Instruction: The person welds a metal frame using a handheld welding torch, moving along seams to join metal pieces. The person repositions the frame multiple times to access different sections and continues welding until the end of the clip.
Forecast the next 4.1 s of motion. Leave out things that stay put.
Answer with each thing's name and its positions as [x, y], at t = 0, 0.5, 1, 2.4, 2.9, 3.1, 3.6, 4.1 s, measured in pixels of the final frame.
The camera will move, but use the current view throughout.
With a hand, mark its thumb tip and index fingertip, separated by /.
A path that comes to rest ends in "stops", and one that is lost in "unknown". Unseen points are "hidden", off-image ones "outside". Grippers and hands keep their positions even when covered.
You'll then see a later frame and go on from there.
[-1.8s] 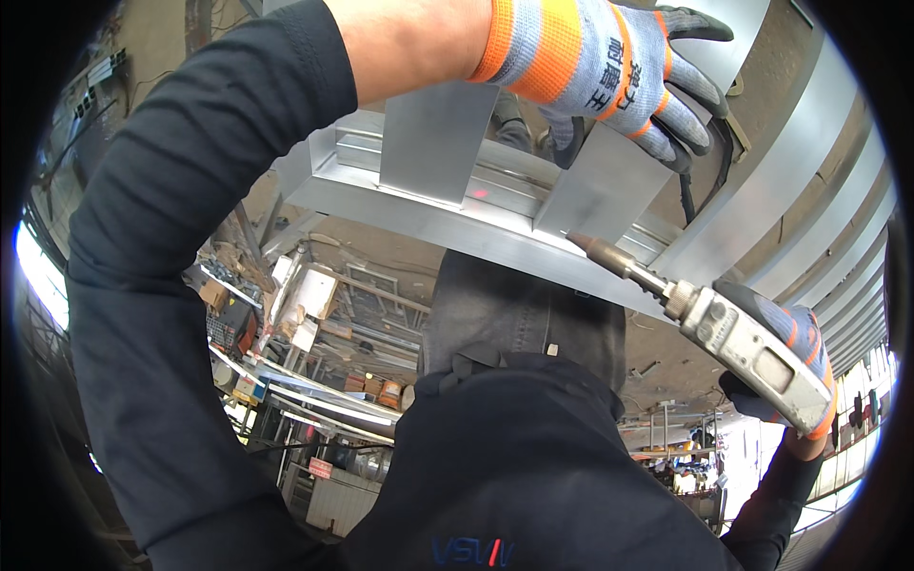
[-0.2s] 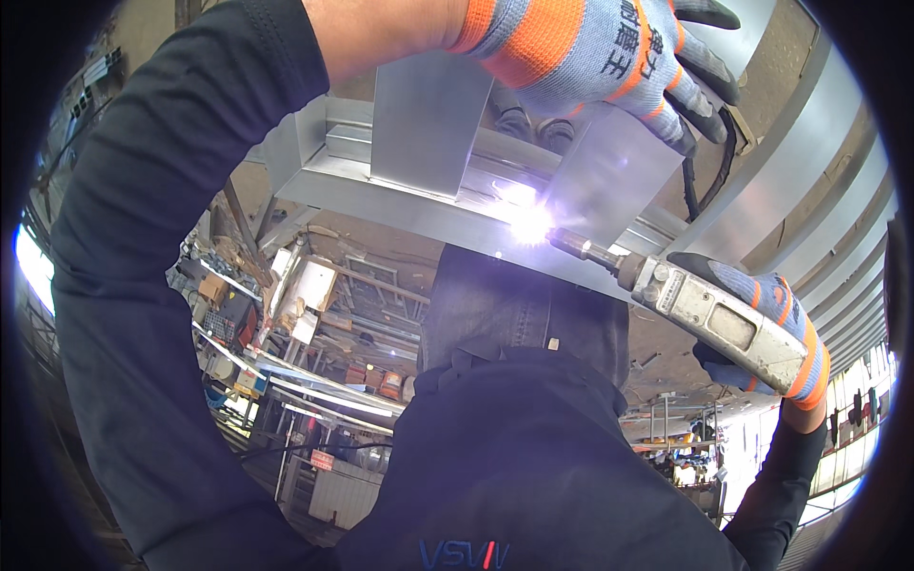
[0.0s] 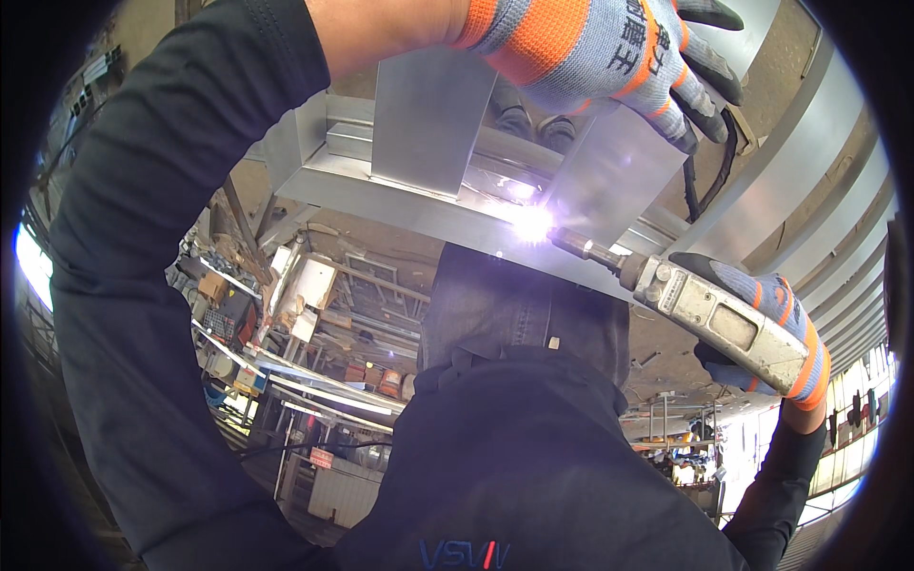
silver handheld welding torch: [700, 310] [700, 311] [701, 311] [711, 312] [714, 314] stops
left hand: [607, 122]/[677, 124] [617, 109]/[680, 106] [632, 76]/[688, 60] [651, 51]/[709, 37] [643, 43]/[703, 31] [637, 41]/[700, 30] [595, 18]/[661, 2] [583, 10]/outside
right hand: [704, 358]/[687, 265] [704, 357]/[687, 268] [708, 347]/[682, 272] [717, 353]/[698, 267] [718, 360]/[697, 274] [717, 355]/[698, 270] [723, 352]/[707, 279] [724, 361]/[707, 292]

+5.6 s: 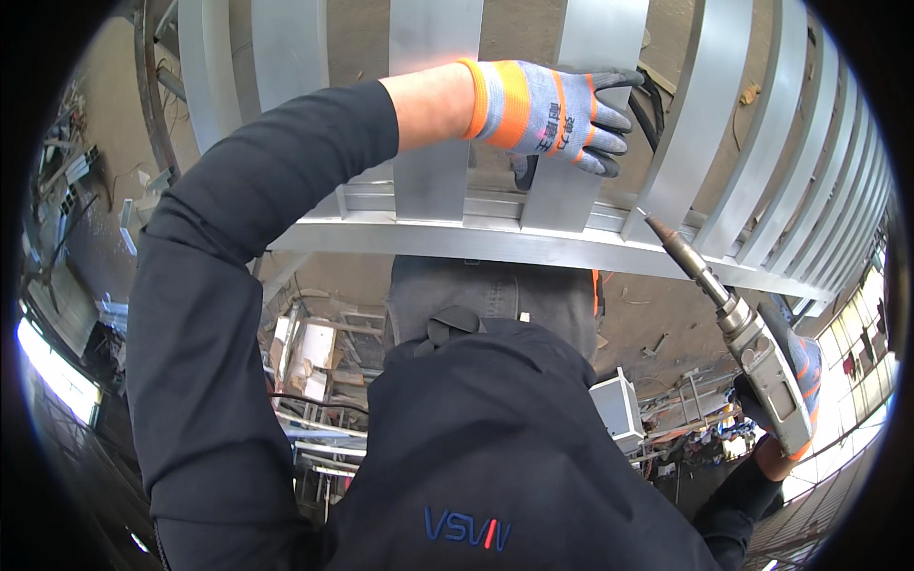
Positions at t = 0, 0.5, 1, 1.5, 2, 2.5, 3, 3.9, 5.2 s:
silver handheld welding torch: [750, 343] [770, 304] [752, 303] [762, 294] [763, 289] [784, 312] [686, 260] [654, 250] [656, 253]
left hand: [529, 157]/[592, 156] [536, 164]/[604, 164] [550, 164]/[596, 164] [562, 176]/[582, 175] [559, 170]/[592, 171] [560, 184]/[592, 183] [565, 170]/[589, 165] [554, 175]/[589, 167] [577, 163]/[600, 153]
right hand: [756, 390]/[775, 332] [769, 325]/[772, 269] [747, 328]/[754, 267] [748, 308]/[762, 264] [741, 311]/[760, 257] [762, 330]/[774, 267] [702, 301]/[668, 231] [689, 297]/[648, 227] [689, 300]/[649, 233]

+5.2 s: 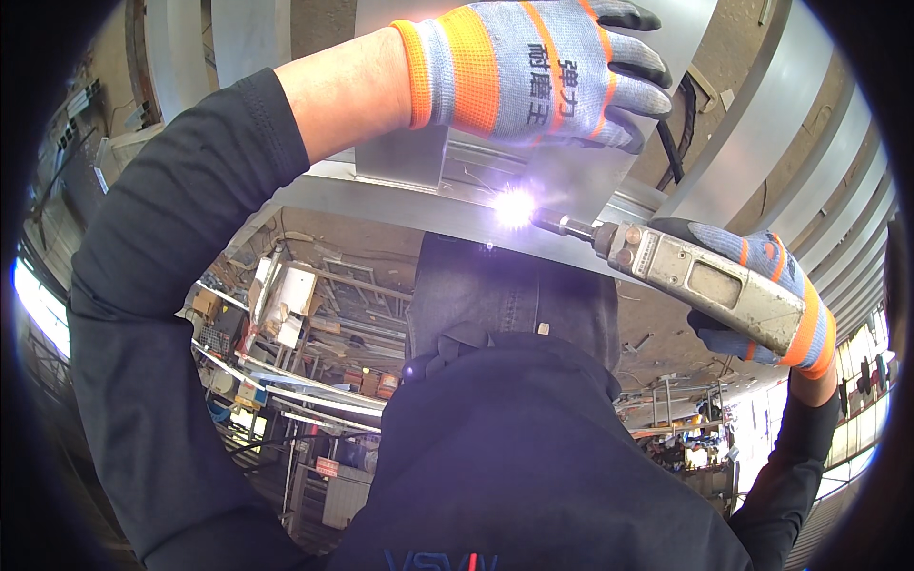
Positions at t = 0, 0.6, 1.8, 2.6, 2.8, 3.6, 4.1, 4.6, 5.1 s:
silver handheld welding torch: [678, 267] [687, 272] [702, 283] [711, 288] [713, 289] [721, 293] [728, 297] [775, 371] [761, 380]
left hand: [600, 128]/[633, 122] [604, 124]/[658, 112] [581, 124]/[650, 107] outside outside [622, 69]/outside [604, 62]/[683, 22] [685, 193]/[749, 200] [683, 196]/[742, 196]
right hand: [706, 337]/[674, 239] [707, 332]/[689, 235] [729, 331]/[702, 255] [734, 334]/[706, 259] [736, 335]/[705, 259] [736, 337]/[721, 258] [737, 340]/[721, 264] [796, 386]/[822, 339] [789, 393]/[813, 353]

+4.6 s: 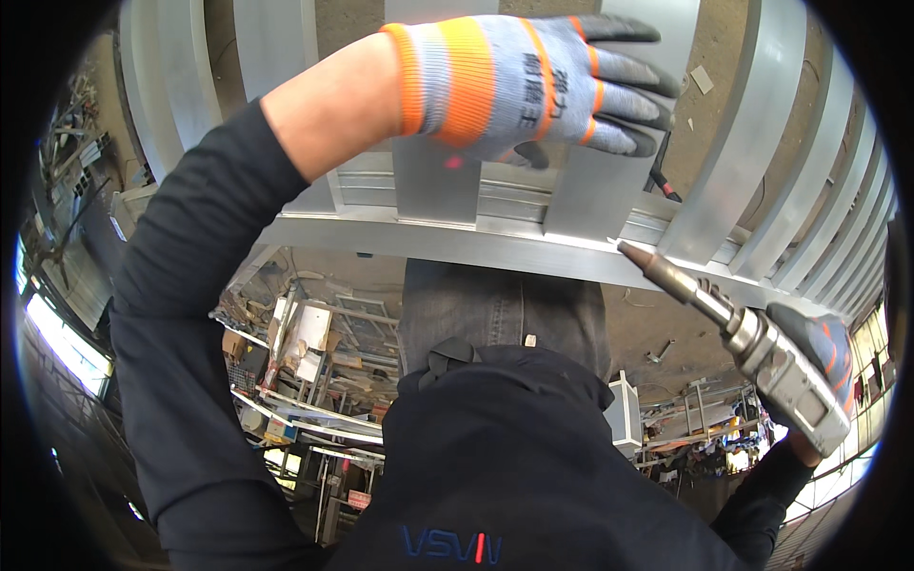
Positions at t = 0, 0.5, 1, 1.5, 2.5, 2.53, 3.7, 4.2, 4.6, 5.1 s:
silver handheld welding torch: [764, 357] [755, 370] [774, 367] [854, 401] [709, 263] [709, 263] [701, 263] [705, 264] [711, 265] [714, 269]
left hand: [559, 168]/[641, 153] [576, 174]/[648, 155] [572, 183]/[646, 162] [628, 137]/[670, 123] [624, 124]/[667, 105] [624, 124]/[666, 106] [592, 3]/[676, 38] [605, 103]/[662, 89] [605, 74]/[646, 28] [598, 51]/[638, 32]
right hand: [794, 371]/[818, 308] [791, 380]/[815, 328] [789, 378]/[813, 327] [825, 392]/[851, 321] [741, 324]/[702, 223] [741, 325]/[702, 223] [728, 313]/[689, 233] [730, 320]/[695, 234] [730, 318]/[699, 234] [734, 322]/[703, 236]

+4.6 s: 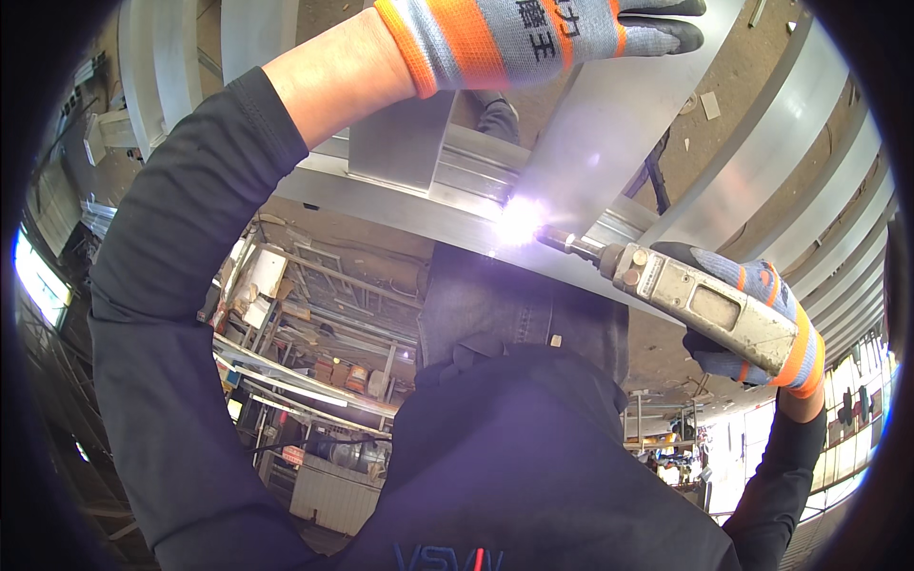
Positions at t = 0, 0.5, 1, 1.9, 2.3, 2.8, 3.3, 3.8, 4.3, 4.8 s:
silver handheld welding torch: [681, 291] [684, 296] [690, 301] [696, 308] [702, 312] [706, 313] [764, 335] [759, 400] [737, 390] [779, 397]
left hand: [611, 56]/[671, 20] [610, 32]/[661, 24] [615, 42]/[665, 24] [596, 77]/[677, 41] [592, 93]/[681, 42] [589, 85]/[676, 41] [650, 39]/[736, 43] [671, 220]/[730, 227] [697, 211]/[719, 212] [673, 215]/[732, 227]
right hand: [690, 353]/[676, 254] [694, 359]/[679, 258] [703, 370]/[687, 259] [709, 363]/[693, 276] [711, 360]/[698, 274] [720, 355]/[704, 283] [751, 373]/[763, 309] [771, 415]/[790, 384] [763, 385]/[780, 343] [775, 400]/[792, 353]

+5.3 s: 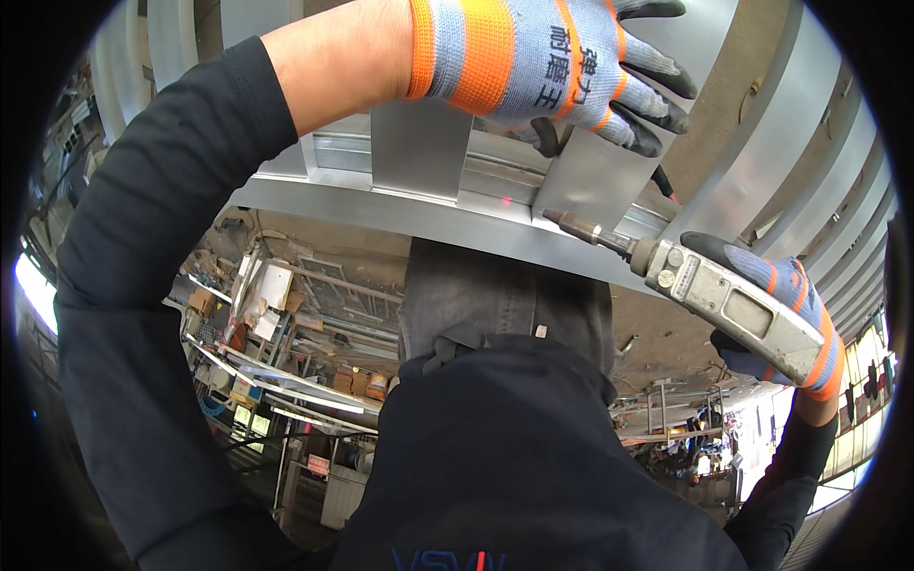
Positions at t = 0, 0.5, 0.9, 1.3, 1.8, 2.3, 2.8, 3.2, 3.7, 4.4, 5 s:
silver handheld welding torch: [710, 291] [694, 288] [694, 289] [692, 290] [693, 294] [697, 298] [700, 303] [703, 306] [710, 311] [717, 319] [725, 324]
left hand: [578, 142]/[648, 146] [591, 124]/[636, 143] [590, 125]/[637, 145] [620, 112]/[671, 104] [622, 122]/[666, 142] [608, 95]/[656, 115] [639, 98]/[690, 115] [625, 96]/[670, 112] [609, 92]/[679, 110] [594, 73]/[674, 97] [614, 70]/[702, 119]
right hand: [718, 344]/[699, 247] [719, 345]/[688, 257] [709, 362]/[690, 254] [712, 350]/[681, 255] [711, 346]/[682, 253] [713, 347]/[694, 259] [723, 352]/[714, 277] [724, 355]/[718, 279] [722, 363]/[714, 285] [729, 359]/[719, 284] [731, 364]/[721, 290]

